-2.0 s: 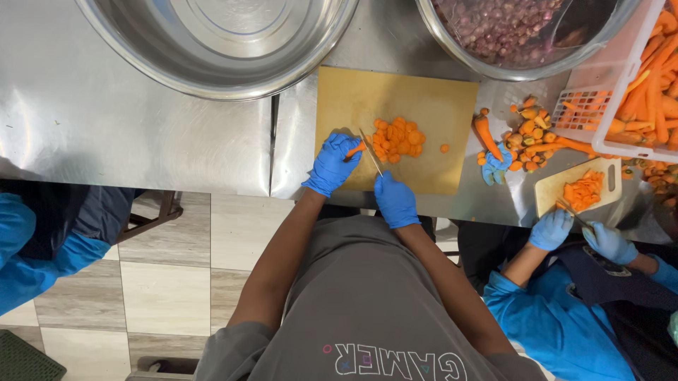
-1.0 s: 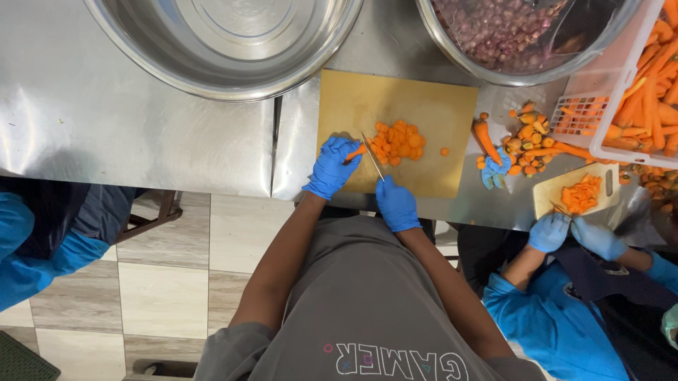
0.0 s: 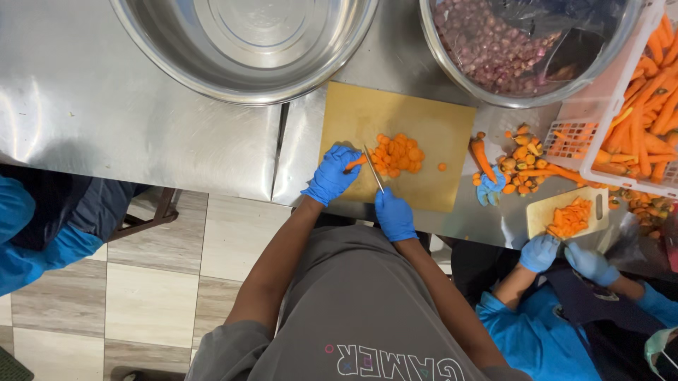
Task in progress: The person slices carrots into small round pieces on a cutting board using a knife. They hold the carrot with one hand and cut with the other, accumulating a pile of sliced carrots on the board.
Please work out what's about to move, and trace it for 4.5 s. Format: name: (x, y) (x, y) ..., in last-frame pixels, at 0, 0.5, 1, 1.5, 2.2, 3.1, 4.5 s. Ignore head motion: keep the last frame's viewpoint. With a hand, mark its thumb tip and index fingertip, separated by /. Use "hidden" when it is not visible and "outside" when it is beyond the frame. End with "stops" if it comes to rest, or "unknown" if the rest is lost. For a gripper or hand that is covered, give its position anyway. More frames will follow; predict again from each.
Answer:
small kitchen knife: (375, 174) (372, 168) (389, 204) (374, 173) (370, 164) (375, 173) (376, 178)
carrot piece: (356, 163) (356, 167) (368, 192) (356, 168) stops
left hand: (358, 167)/(360, 155) (360, 171)/(361, 160) (370, 197)/(370, 182) (359, 172)/(358, 160) (362, 172)/(362, 161) (363, 170)/(363, 158) (361, 174)/(359, 163)
right hand: (378, 193)/(384, 197) (376, 185)/(382, 189) (387, 217)/(394, 218) (375, 188)/(382, 192) (373, 184)/(377, 187) (379, 192)/(384, 196) (380, 191)/(386, 192)

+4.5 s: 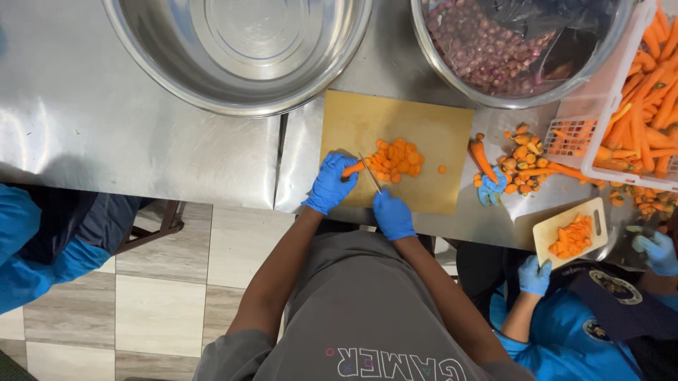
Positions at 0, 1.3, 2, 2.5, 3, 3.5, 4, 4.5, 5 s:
small kitchen knife: (373, 177) (384, 176) (385, 191) (377, 196) (389, 188) (376, 190) (375, 192) (374, 187) (387, 203)
carrot piece: (354, 168) (349, 167) (354, 178) (354, 183) (355, 186) (357, 193) (359, 191) (362, 192) (366, 205)
left hand: (356, 173)/(354, 162) (351, 167)/(350, 158) (356, 182)/(354, 170) (356, 189)/(356, 175) (358, 192)/(358, 180) (359, 199)/(358, 189) (358, 198)/(358, 185) (359, 200)/(361, 187) (365, 212)/(366, 198)
right hand: (377, 190)/(383, 191) (387, 192)/(394, 195) (390, 208)/(394, 207) (387, 217)/(392, 215) (387, 209)/(394, 209) (378, 212)/(383, 211) (378, 216)/(382, 213) (378, 210)/(385, 213) (386, 226)/(392, 224)

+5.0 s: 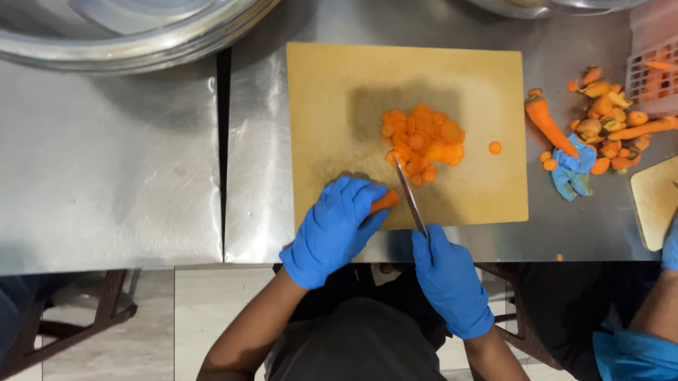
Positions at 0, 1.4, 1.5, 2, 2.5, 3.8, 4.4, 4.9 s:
small kitchen knife: (412, 205) (416, 222) (410, 226) (400, 223) (390, 212) (388, 214) (404, 230) (389, 212)
carrot piece: (382, 202) (380, 227) stops
left hand: (382, 215)/(382, 189) (384, 237)/(380, 213) (384, 239)/(380, 215) (382, 237)/(378, 214) (382, 236)/(378, 212) (378, 238)/(379, 213) stops
right hand: (417, 239)/(425, 236) (421, 248)/(431, 245) (416, 258)/(424, 259) (415, 254)/(424, 259) (406, 247)/(417, 251) (405, 246)/(416, 251) (416, 263)/(428, 269) (404, 246)/(417, 250)

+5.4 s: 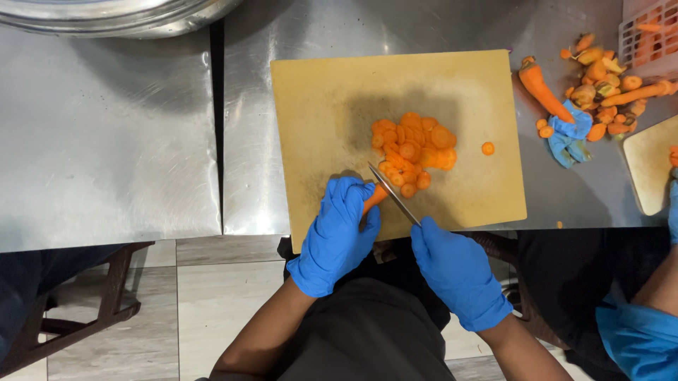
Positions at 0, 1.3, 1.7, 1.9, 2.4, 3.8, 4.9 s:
small kitchen knife: (399, 201) (400, 206) (386, 193) (386, 191) (400, 204) stops
right hand: (415, 235)/(426, 239) (414, 238)/(429, 244) (404, 224)/(417, 228) (404, 222)/(416, 226) (415, 236)/(428, 242) stops

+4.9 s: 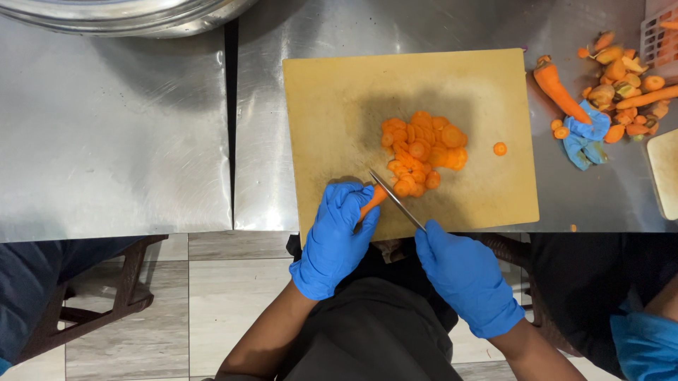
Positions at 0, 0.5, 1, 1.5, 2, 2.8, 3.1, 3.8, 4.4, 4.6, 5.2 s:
small kitchen knife: (404, 206) (391, 194) (406, 208) (406, 210) (385, 188) (401, 205) (397, 204) (403, 202) (387, 196) (382, 191) (398, 209)
right hand: (418, 238)/(433, 244) (409, 225)/(421, 227) (419, 240)/(435, 247) (421, 243)/(434, 245) (403, 220)/(416, 225) (417, 237)/(432, 244) (413, 235)/(428, 242) (417, 233)/(431, 240) (404, 228)/(418, 232) (400, 222)/(414, 226) (414, 240)/(428, 245)

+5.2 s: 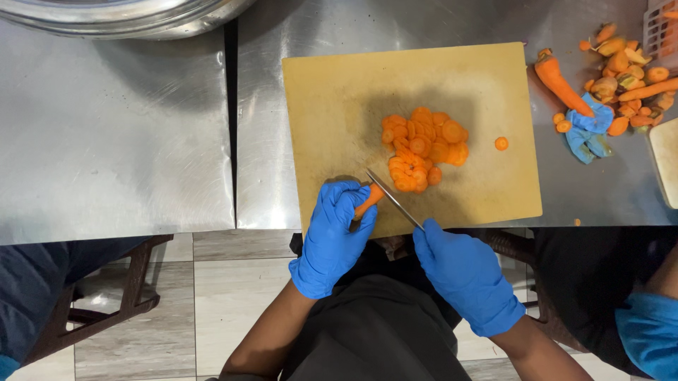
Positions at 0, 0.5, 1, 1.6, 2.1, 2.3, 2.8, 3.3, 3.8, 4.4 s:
small kitchen knife: (400, 206) (381, 188) (400, 207) (380, 190) (404, 199) (398, 204) (378, 187) (398, 199) (387, 195) (402, 202)
right hand: (417, 237)/(431, 243) (399, 219)/(412, 222) (415, 237)/(430, 241) (400, 221)/(411, 227) (418, 228)/(432, 234) (413, 236)/(428, 240) (396, 218)/(408, 220) (412, 228)/(427, 235) (404, 227)/(415, 230) (416, 231)/(432, 237)

